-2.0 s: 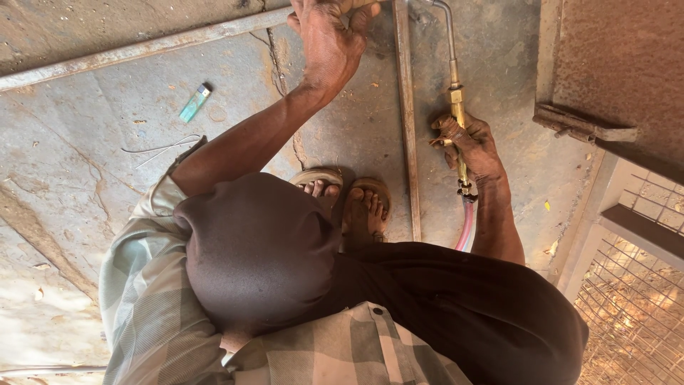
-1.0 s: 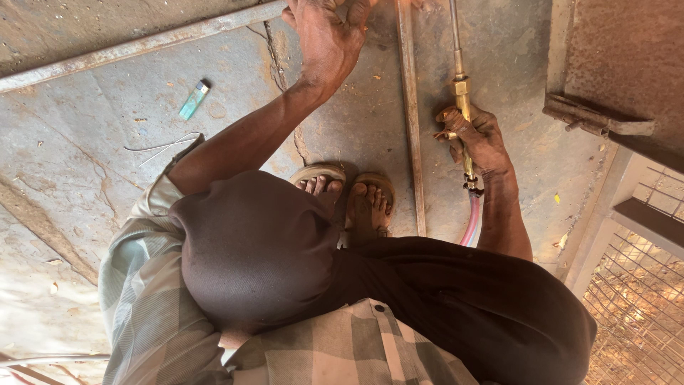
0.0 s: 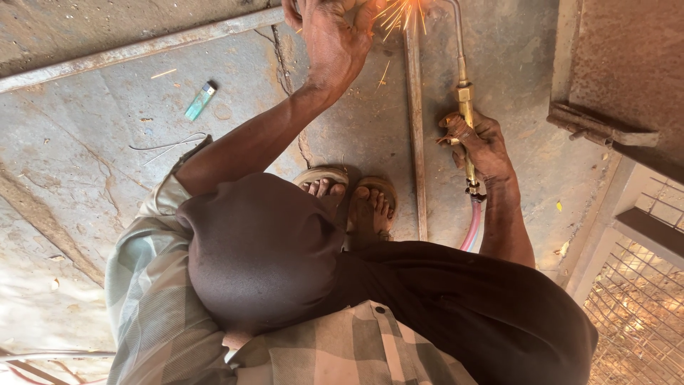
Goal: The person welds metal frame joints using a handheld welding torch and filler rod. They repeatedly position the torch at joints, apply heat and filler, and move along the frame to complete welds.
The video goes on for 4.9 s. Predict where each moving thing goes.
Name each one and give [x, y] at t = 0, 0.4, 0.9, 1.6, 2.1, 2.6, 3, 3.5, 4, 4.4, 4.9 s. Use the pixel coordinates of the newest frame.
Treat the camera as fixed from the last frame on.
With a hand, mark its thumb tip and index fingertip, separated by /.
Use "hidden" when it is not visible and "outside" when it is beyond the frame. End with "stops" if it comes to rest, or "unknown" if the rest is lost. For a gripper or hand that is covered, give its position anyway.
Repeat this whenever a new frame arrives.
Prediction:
brass gas welding torch: [465, 104] [465, 101] [465, 102] [465, 99] [481, 91] [485, 141] [499, 144] [475, 109] [459, 103] stops
thin bent filler wire: [168, 145] [168, 145] [168, 145] [168, 145] [168, 145] [184, 142] [196, 140] [231, 113] [281, 75] [338, 32] [369, 31]
left hand: [371, 3]/outside [379, 3]/outside [379, 3]/outside outside outside [188, 90]/[184, 93] [210, 147]/[217, 129] [256, 79]/[241, 65] [290, 18]/[298, 34] [296, 16]/[303, 27] [293, 16]/[301, 35]
right hand: [454, 119]/[443, 124] [454, 118]/[443, 122] [454, 117]/[443, 122] [454, 115]/[444, 121] [466, 109]/[453, 113] [479, 129]/[470, 130] [481, 134]/[475, 131] [463, 128]/[450, 127] [448, 122]/[437, 123] stops

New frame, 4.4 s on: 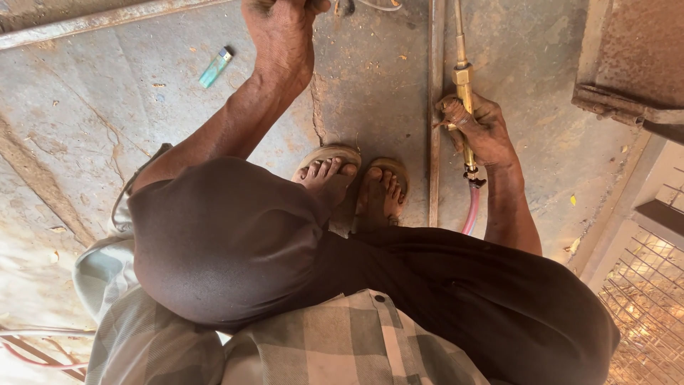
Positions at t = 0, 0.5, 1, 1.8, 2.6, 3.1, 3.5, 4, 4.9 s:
brass gas welding torch: [463, 86] [462, 88] [463, 86] [462, 86] [476, 80] [499, 82] [413, 104] [365, 105] [348, 112]
thin bent filler wire: [347, 1] [379, 2] outside outside outside outside hidden hidden hidden
left hand: outside outside/[310, 4] outside outside outside outside [121, 9]/[135, 6] [152, 16]/[153, 16] [131, 18]/[124, 1]
right hand: [451, 105]/[440, 107] [451, 108]/[441, 108] [451, 105]/[440, 109] [449, 106]/[439, 107] [461, 98]/[449, 102] [489, 116]/[473, 114] [389, 142]/[393, 145] [348, 138]/[348, 131] [331, 149]/[339, 143]

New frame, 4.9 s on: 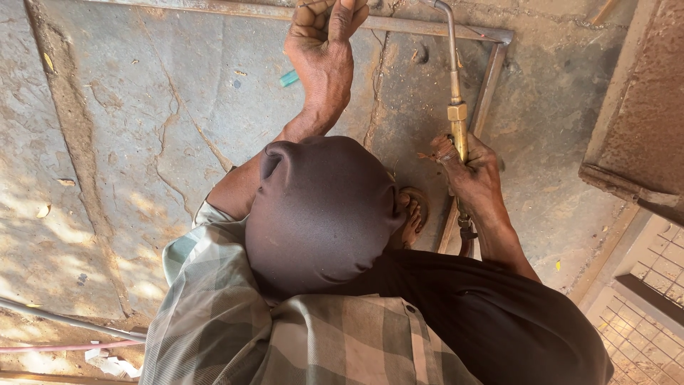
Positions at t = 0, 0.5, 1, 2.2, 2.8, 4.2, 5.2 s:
brass gas welding torch: [457, 121] [457, 122] [457, 123] [532, 150] [538, 148] [547, 145] [547, 144]
thin bent filler wire: hidden outside [377, 0] [371, 27] [408, 21] [426, 8] [430, 6]
left hand: [345, 7]/outside [346, 6]/outside [346, 11]/outside [380, 27]/[377, 16] [382, 36]/[381, 28] [395, 24]/[393, 21] [395, 23]/[395, 16]
right hand: [437, 145]/[434, 145] [438, 146]/[434, 148] [438, 144]/[438, 154] [523, 163]/[511, 168] [528, 158]/[514, 167] [536, 155]/[523, 164] [535, 155]/[523, 162]

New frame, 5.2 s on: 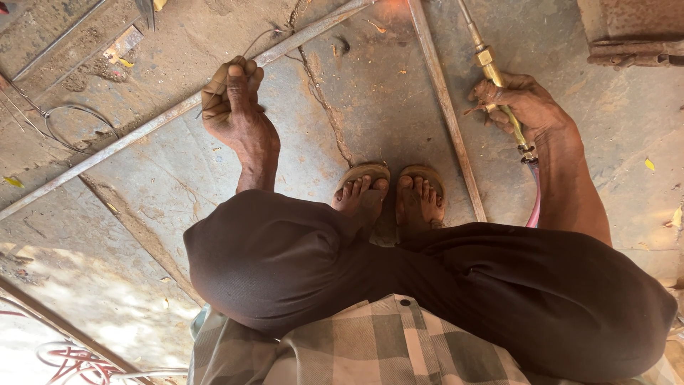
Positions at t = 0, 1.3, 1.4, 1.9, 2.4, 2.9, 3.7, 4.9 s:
thin bent filler wire: [254, 41] [257, 31] [257, 32] [259, 29] [257, 28] stops
left hand: [234, 75]/[232, 69] [237, 64]/[234, 58] [237, 63]/[234, 57] [238, 63]/[236, 57] [237, 62]/[235, 56] stops
right hand: [478, 85]/[476, 97] [479, 80]/[474, 91] [478, 81]/[474, 91] [477, 80]/[475, 92] [477, 78]/[474, 90] [474, 78]/[470, 89] [472, 78]/[470, 91] [475, 78]/[470, 84]

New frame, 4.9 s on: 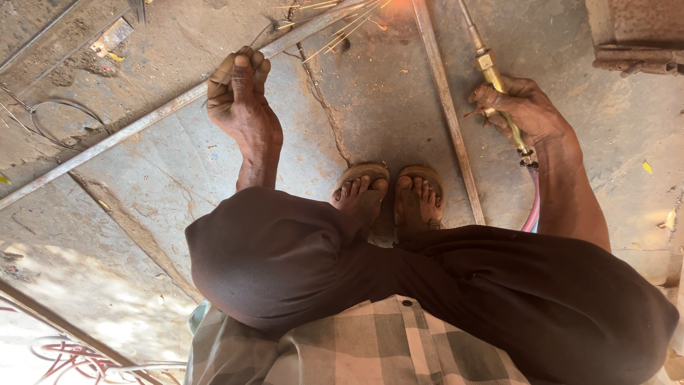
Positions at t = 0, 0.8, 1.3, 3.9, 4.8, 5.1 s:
brass gas welding torch: [488, 70] [572, 226] outside outside outside outside
left hand: [241, 66]/[240, 59] outside outside unknown
right hand: [480, 88]/[474, 92] [550, 245]/[541, 255] outside outside outside outside

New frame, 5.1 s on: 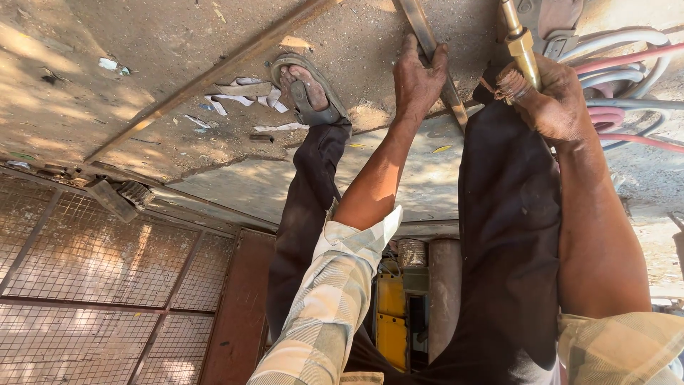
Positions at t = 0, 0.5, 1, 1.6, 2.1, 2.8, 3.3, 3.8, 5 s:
brass gas welding torch: [523, 53] [522, 54] [511, 54] [501, 57] [503, 58] [501, 58] [569, 38] [577, 26] [516, 42]
left hand: [444, 48]/[431, 43] [443, 48]/[430, 39] [443, 49]/[430, 36] [443, 49]/[433, 36] [442, 49]/[433, 36] [443, 49]/[432, 36] [430, 45]/[401, 36] unknown
right hand: [506, 77]/[507, 86] [504, 76]/[506, 85] [497, 79]/[500, 86] [486, 83]/[489, 82] [489, 81]/[492, 83] [489, 80]/[495, 85] [548, 58]/[538, 71] [553, 54]/[544, 62] [519, 77]/[501, 65]

